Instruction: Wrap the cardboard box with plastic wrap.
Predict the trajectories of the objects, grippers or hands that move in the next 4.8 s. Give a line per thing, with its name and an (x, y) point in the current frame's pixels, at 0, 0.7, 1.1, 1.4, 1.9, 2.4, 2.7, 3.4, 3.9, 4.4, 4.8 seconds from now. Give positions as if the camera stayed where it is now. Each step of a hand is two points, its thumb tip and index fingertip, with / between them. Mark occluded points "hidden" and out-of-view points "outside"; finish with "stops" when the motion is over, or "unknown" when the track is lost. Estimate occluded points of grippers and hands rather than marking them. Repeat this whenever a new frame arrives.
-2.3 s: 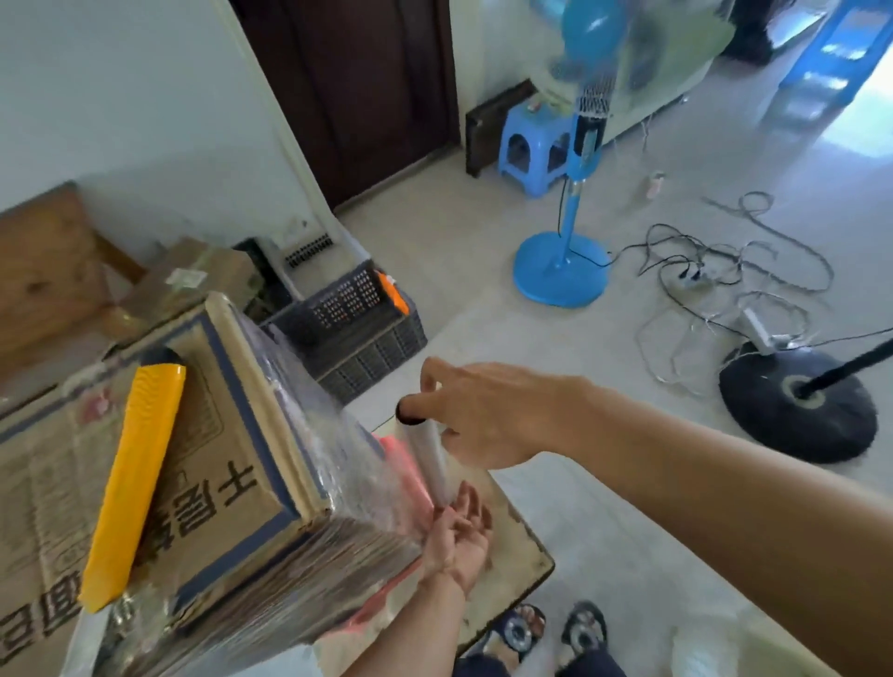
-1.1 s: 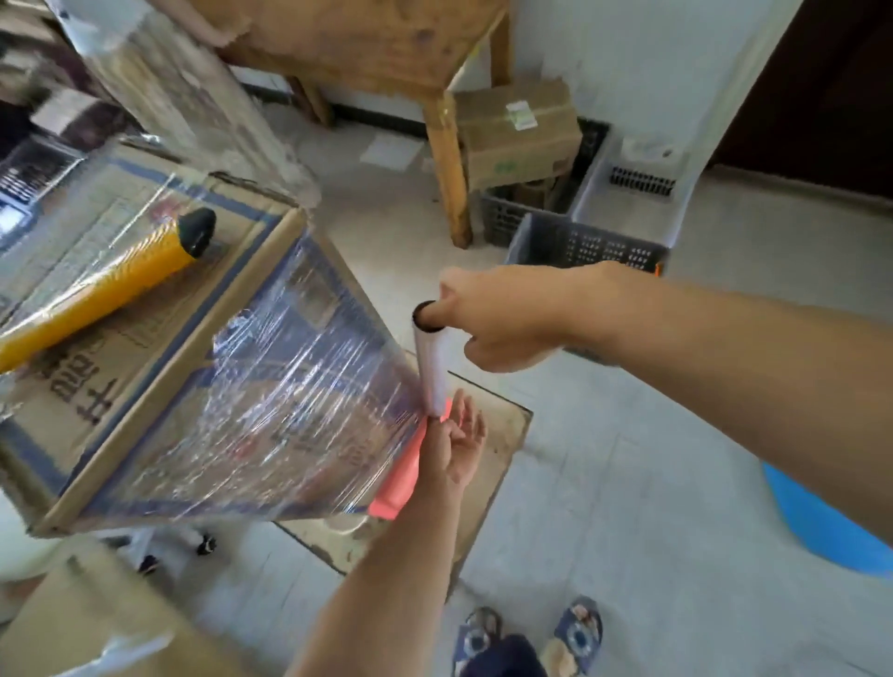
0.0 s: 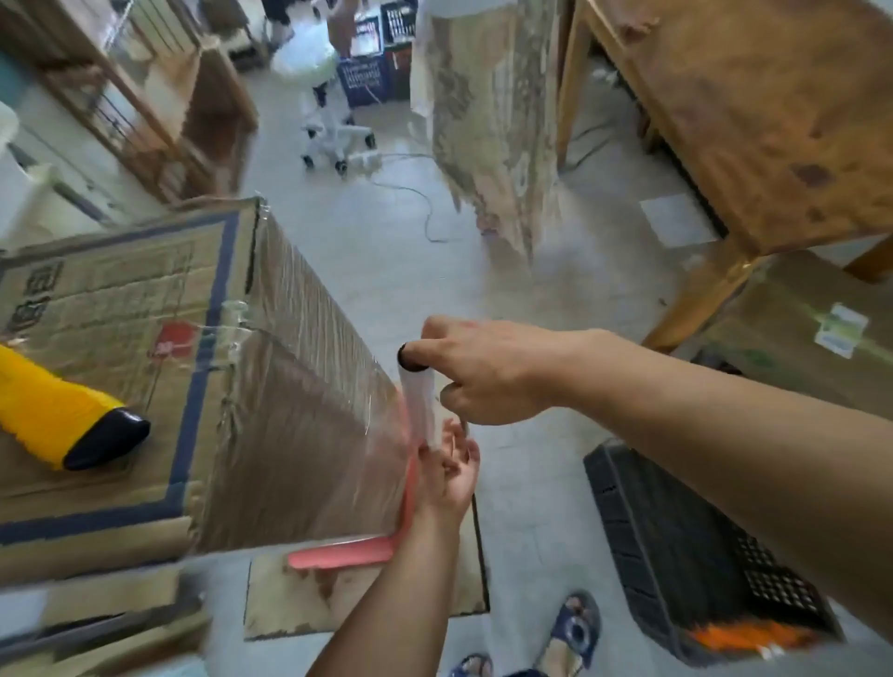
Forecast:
roll of clear plastic wrap: (419, 398) (365, 313) (324, 300) (290, 301) (232, 338) (167, 376) (140, 412) (160, 552) (182, 606) (240, 656) (296, 637)
left hand: (461, 466)/(445, 420) (425, 368)/(409, 355) (399, 334)/(370, 333) (362, 317)/(335, 334) (304, 334)/(279, 357) (246, 364)/(232, 387) (169, 421)/(181, 416) (201, 516)/(207, 546) (196, 572)/(235, 593) (237, 633)/(273, 633) (288, 667)/(334, 651)
right hand: (449, 383)/(401, 361) (369, 238)/(341, 262) (303, 219)/(288, 253) (252, 213)/(244, 251) (168, 266)/(170, 306) (75, 325)/(84, 308) (49, 386)/(87, 400) outside/(57, 564) outside/(80, 647) outside outside/(253, 661)

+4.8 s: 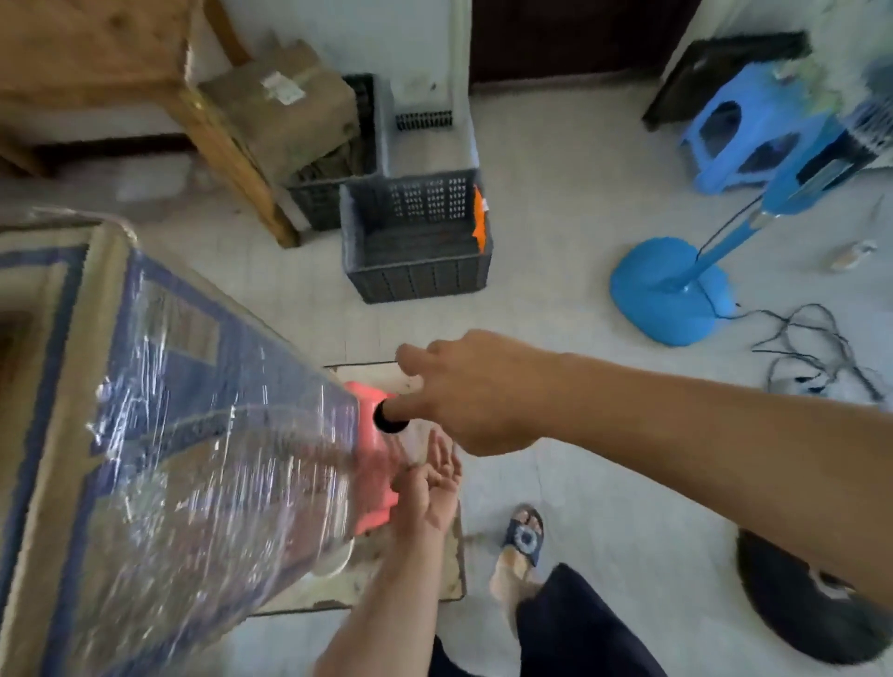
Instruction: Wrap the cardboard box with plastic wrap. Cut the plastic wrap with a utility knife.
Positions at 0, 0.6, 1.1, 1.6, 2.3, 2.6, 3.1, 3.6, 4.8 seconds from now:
roll of clear plastic wrap: (399, 437) (378, 362) (335, 357) (337, 315) (328, 301) (342, 282) (338, 276) (338, 282) (348, 278)
yellow utility knife: outside outside outside outside outside outside outside (47, 507) (327, 329)
left hand: (448, 486)/(437, 442) (429, 404)/(410, 375) (400, 379)/(383, 364) (400, 334)/(373, 337) (372, 332)/(354, 331) (314, 325)/(300, 281) outside outside (365, 315)/(392, 300)
right hand: (440, 410)/(372, 410) (402, 304)/(346, 327) (320, 292)/(288, 323) (328, 266)/(294, 278) (308, 276)/(303, 271) (314, 272)/(313, 269) (294, 270)/(293, 264) (291, 275)/(291, 271) (312, 267)/(308, 268)

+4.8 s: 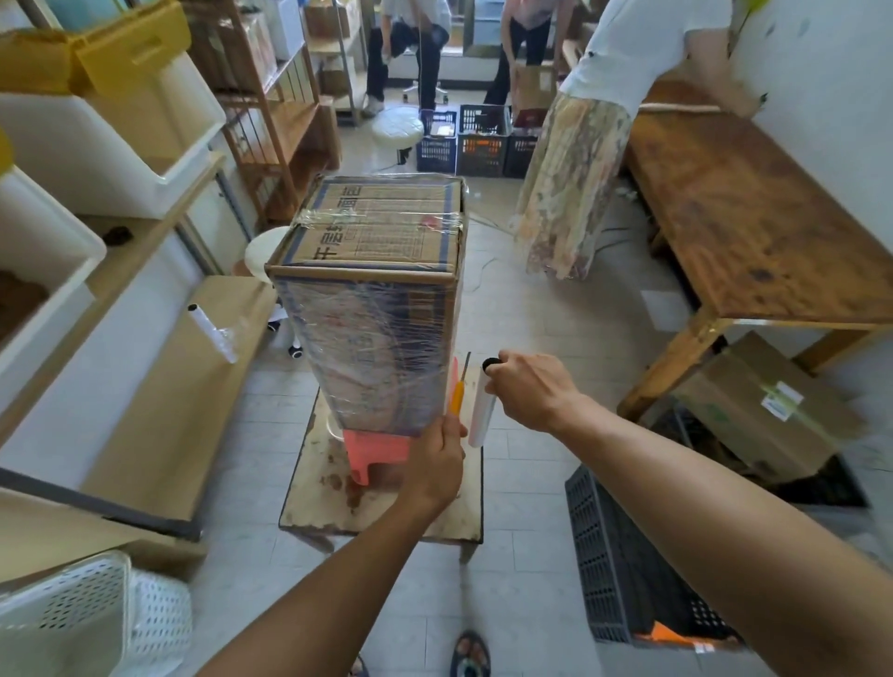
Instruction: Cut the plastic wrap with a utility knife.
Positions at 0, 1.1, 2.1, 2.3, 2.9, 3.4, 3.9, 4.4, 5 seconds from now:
roll of clear plastic wrap: (484, 405) (490, 397) (489, 418) (487, 417) (493, 402) (493, 409) (492, 415) (533, 399) (481, 409)
yellow utility knife: (458, 396) (474, 397) (474, 443) (461, 462) (473, 434) (473, 446) (463, 469) (467, 503) (446, 496)
left hand: (450, 410)/(467, 434) (471, 406)/(487, 427) (471, 451)/(479, 473) (456, 466)/(465, 485) (470, 443)/(487, 461) (469, 454)/(478, 474) (459, 471)/(461, 484) (462, 500)/(465, 525) (453, 503)/(450, 513)
right hand: (486, 379)/(491, 380) (493, 383)/(494, 386) (498, 402)/(500, 402) (497, 397)/(503, 397) (507, 388)/(516, 389) (504, 396)/(511, 394) (510, 401)/(517, 401) (540, 391)/(549, 386) (489, 398)/(502, 399)

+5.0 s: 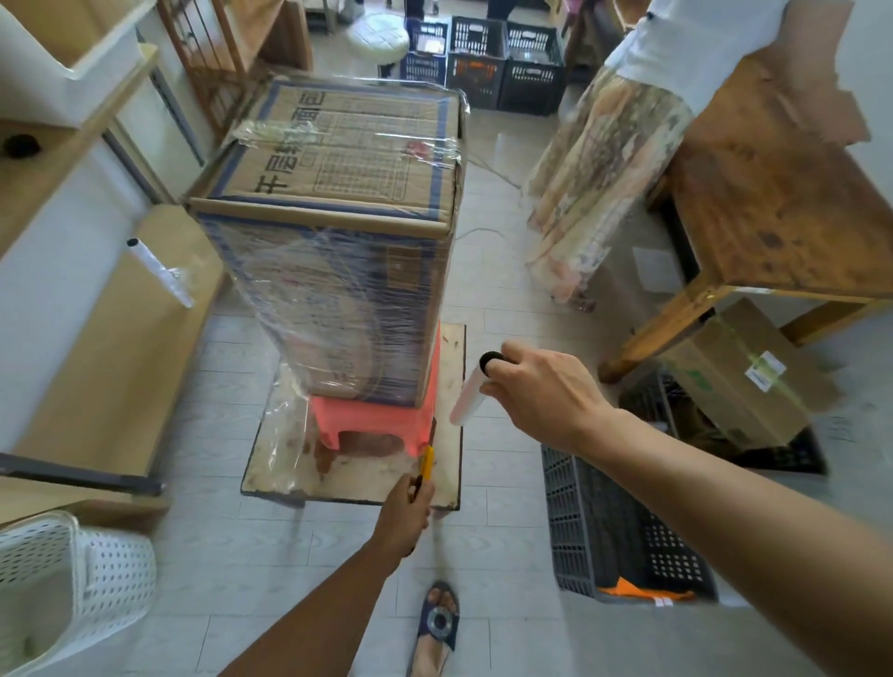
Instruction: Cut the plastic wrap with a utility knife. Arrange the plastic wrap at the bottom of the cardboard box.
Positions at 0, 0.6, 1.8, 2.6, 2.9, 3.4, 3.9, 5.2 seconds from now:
roll of clear plastic wrap: (472, 391) (434, 426) (407, 440) (415, 446) stops
yellow utility knife: (424, 470) (354, 492) (333, 466) (337, 248) (327, 159) (327, 168) stops
left hand: (432, 483)/(428, 493) (346, 525)/(345, 498) (298, 486)/(325, 461) (275, 279)/(307, 233) (281, 169)/(299, 125) (238, 317)/(238, 267) (277, 362)/(271, 360) (246, 394)/(236, 399)
right hand: (483, 380)/(497, 380) (439, 433)/(442, 439) (423, 455)/(425, 420) (367, 263)/(382, 231) (366, 159)/(371, 138) (280, 279)/(273, 258) (287, 399)/(280, 378) (268, 443)/(257, 442)

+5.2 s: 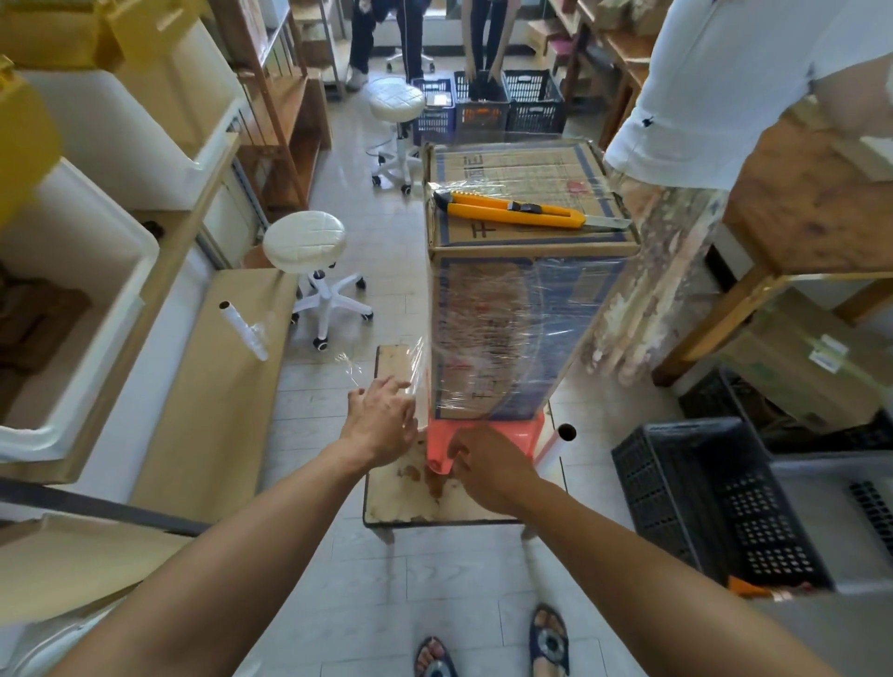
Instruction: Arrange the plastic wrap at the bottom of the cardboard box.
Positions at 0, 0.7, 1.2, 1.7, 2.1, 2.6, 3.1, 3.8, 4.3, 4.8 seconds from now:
left hand: (415, 418)/(409, 423) (427, 423)/(422, 416) (438, 414)/(435, 438) (455, 380)/(448, 428) (456, 445)/(466, 466) (483, 497)/(469, 477) (509, 507)/(510, 492) (508, 413)/(516, 421) (508, 388)/(516, 394) (568, 391)/(564, 398)
right hand: (453, 457)/(446, 457) (402, 460)/(432, 413) (457, 439)/(454, 439) (489, 458)/(490, 438) (450, 416)/(460, 407) (441, 444)/(450, 452) (492, 463)/(496, 460) (538, 410)/(543, 416) (556, 384)/(562, 405) (575, 368)/(603, 391)

